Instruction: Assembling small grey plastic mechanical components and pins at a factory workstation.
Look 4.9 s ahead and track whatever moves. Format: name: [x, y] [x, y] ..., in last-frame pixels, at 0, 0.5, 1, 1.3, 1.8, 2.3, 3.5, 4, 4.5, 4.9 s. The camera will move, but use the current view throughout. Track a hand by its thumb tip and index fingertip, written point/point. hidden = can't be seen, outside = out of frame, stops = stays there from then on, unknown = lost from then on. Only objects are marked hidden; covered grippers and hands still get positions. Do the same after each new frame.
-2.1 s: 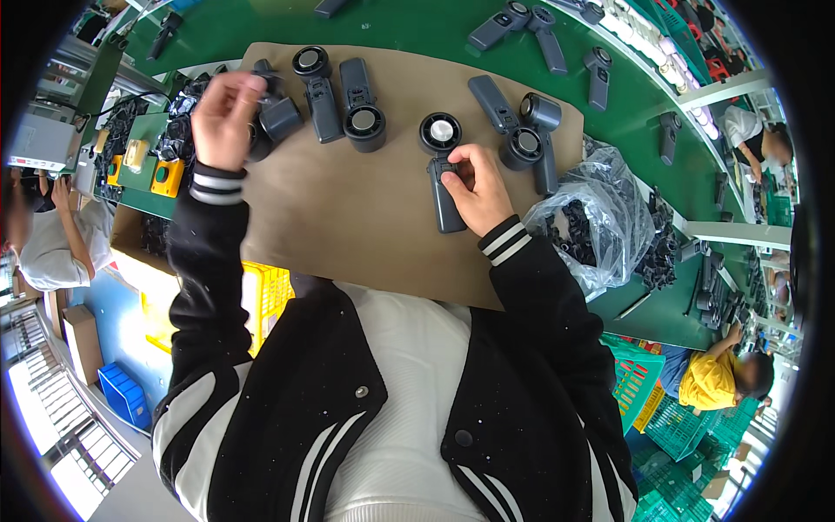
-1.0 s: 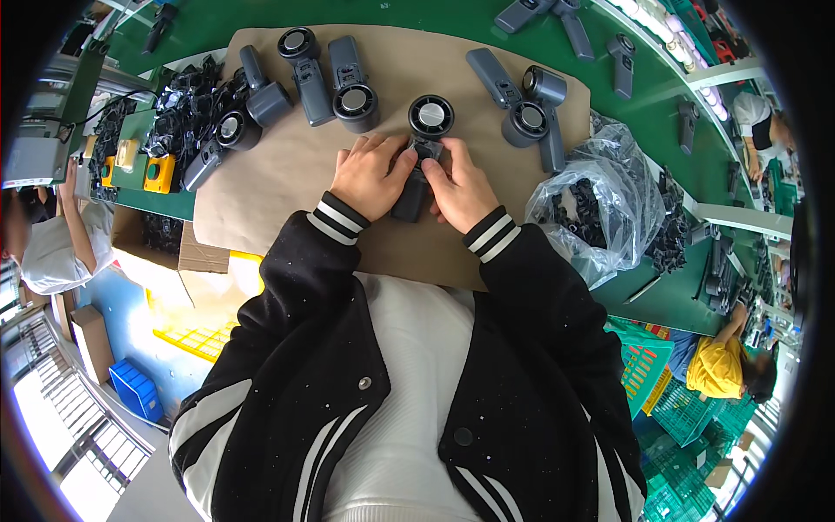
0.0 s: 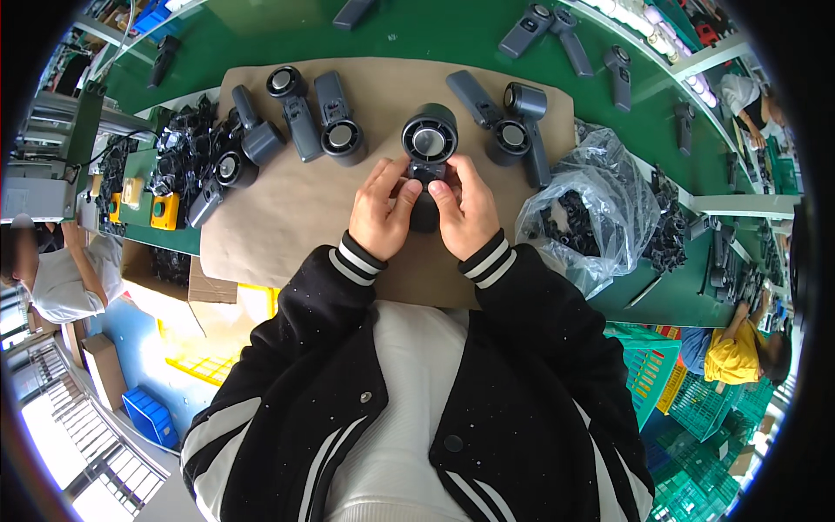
grey handheld fan: [427, 167] [477, 151] [495, 20] [592, 55] stops
grey handheld fan: [489, 117] [489, 117] [489, 117] [497, 122] [453, 169] stops
small glossy black cover: hidden hidden hidden hidden hidden hidden [429, 168] [440, 169] [436, 160] [456, 163]
left hand: [413, 190]/[412, 159] [443, 179]/[437, 166] [459, 29]/[454, 24] [476, 96]/[507, 84] [455, 182]/[440, 143] [235, 120]/[237, 109] [422, 177]/[429, 161] [422, 177]/[426, 161] [426, 169]/[429, 148] [444, 170]/[446, 152]
right hand: [435, 185]/[438, 162] [457, 171]/[452, 151] [584, 166]/[586, 151] [590, 216]/[588, 214] [559, 223]/[560, 212] [579, 207]/[579, 200] [466, 189]/[457, 180] [458, 187]/[457, 182] [463, 177]/[468, 176] [465, 179]/[469, 182]

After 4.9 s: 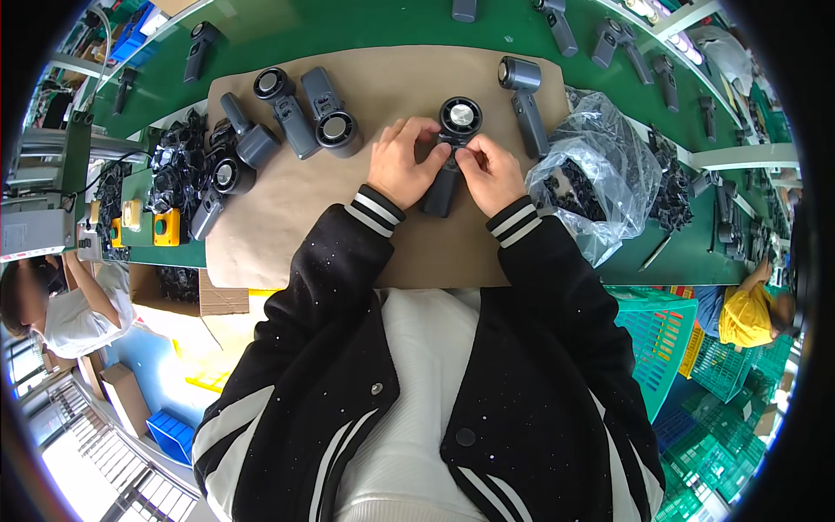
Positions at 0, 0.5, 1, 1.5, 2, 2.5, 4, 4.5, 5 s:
grey handheld fan: [450, 154] [460, 138] [465, 125] [443, 57] [548, 14] stops
grey handheld fan: [330, 111] [330, 111] [330, 111] [330, 111] [330, 111] [349, 132] [457, 162] stops
small glossy black cover: hidden hidden hidden hidden hidden hidden hidden [232, 98] [433, 154]
left hand: [440, 150]/[440, 133] [456, 158]/[452, 135] [464, 148]/[462, 118] [447, 55]/[441, 49] [362, 58]/[350, 43] [346, 103]/[379, 94] [214, 137]/[214, 126] [233, 113]/[233, 91] [420, 166]/[424, 142]
right hand: [462, 156]/[467, 159] [475, 158]/[474, 143] [488, 143]/[485, 117] [536, 119]/[529, 100] [607, 167]/[603, 160] [570, 187]/[567, 179] [478, 167]/[472, 162] [473, 175]/[469, 170] [468, 174]/[465, 167]

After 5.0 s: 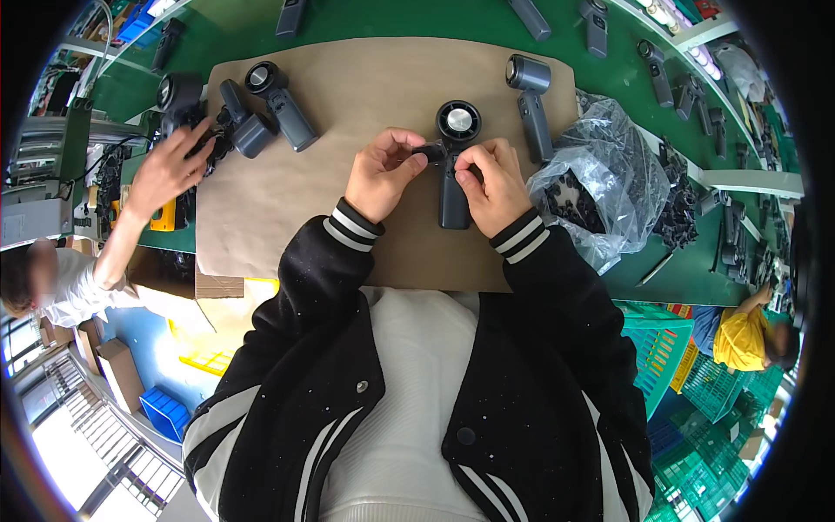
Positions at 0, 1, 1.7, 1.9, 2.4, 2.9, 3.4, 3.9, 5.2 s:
grey handheld fan: [455, 163] [454, 159] [460, 140] [465, 136] [454, 137] [472, 139] [500, 145] [402, 155] outside
small glossy black cover: [432, 153] [452, 153] [462, 143] [470, 140] [473, 137] [494, 125] hidden hidden hidden
left hand: [418, 164]/[424, 140] [440, 164]/[438, 153] [453, 165]/[454, 131] [452, 164]/[454, 124] [460, 158]/[459, 123] [478, 138]/[474, 115] [498, 140]/[498, 122] [387, 93]/[373, 66] [356, 133]/[333, 99]
right hand: [467, 175]/[464, 168] [470, 156]/[472, 159] [474, 159]/[472, 135] [478, 160]/[476, 134] [483, 155]/[480, 132] [497, 148]/[492, 121] [518, 141]/[511, 116] [473, 134]/[459, 151] [586, 214]/[588, 209]

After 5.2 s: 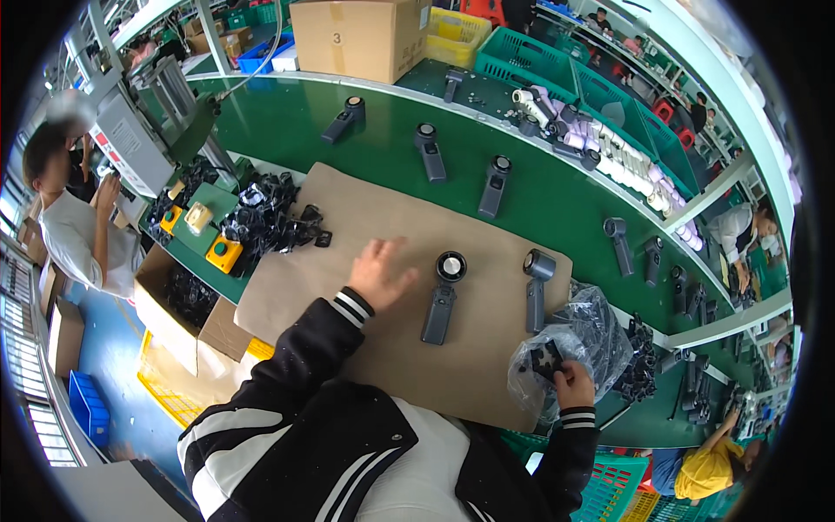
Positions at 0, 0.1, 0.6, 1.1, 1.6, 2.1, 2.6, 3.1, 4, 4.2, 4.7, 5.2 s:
grey handheld fan: [444, 296] [444, 296] [444, 296] [444, 296] [444, 296] [444, 296] [444, 296] [444, 296] [444, 296] [444, 296] [470, 289] [472, 277]
small glossy black cover: hidden hidden hidden hidden [327, 231] [465, 304] [452, 290] [469, 278] [473, 273] [473, 282] [471, 286] [470, 276]
left hand: [408, 277]/[400, 243] [364, 252]/[360, 226] [313, 242]/[318, 225] [310, 234]/[312, 227] [337, 237]/[342, 228] [451, 305]/[456, 298] [443, 293]/[446, 285] [460, 278]/[462, 274] [459, 276]/[463, 274] [460, 283]/[461, 282] [464, 288]/[457, 280] [462, 286]/[467, 266]
right hand: [560, 376]/[563, 372] [550, 372]/[554, 367] [559, 363]/[559, 358] [573, 360]/[569, 358] [581, 356]/[577, 356] [481, 319]/[481, 315] [454, 312]/[455, 307] [474, 295]/[474, 289] [475, 294]/[486, 285] [475, 298]/[484, 295] [477, 300]/[483, 293] [476, 289]/[482, 271]

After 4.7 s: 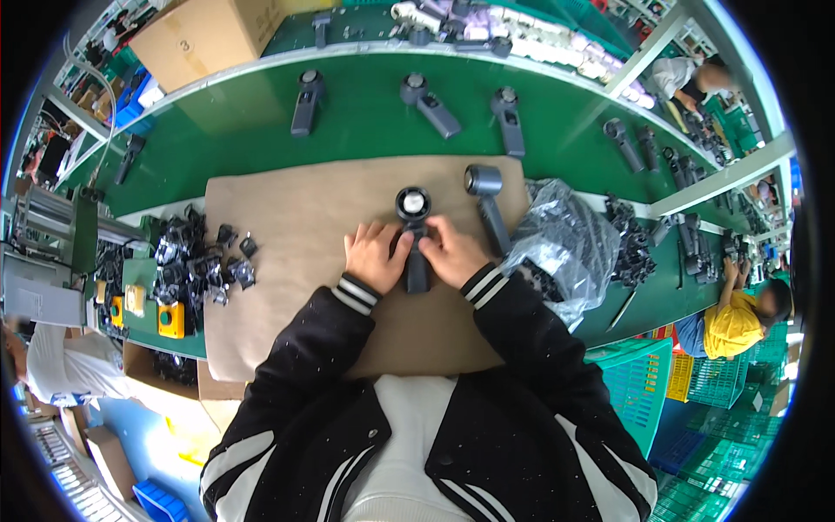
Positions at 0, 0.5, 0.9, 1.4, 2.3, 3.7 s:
grey handheld fan: [415, 236] [411, 222] [409, 211] [407, 210] [401, 221] [340, 105]
left hand: [408, 238]/[398, 231] [404, 237]/[401, 213] [404, 233]/[399, 203] [401, 236]/[399, 205] [395, 232]/[390, 224] [263, 247]/[254, 226]
right hand: [427, 243]/[432, 232] [421, 233]/[420, 211] [422, 228]/[420, 204] [422, 226]/[420, 208] [407, 232]/[405, 222] [569, 266]/[569, 269]

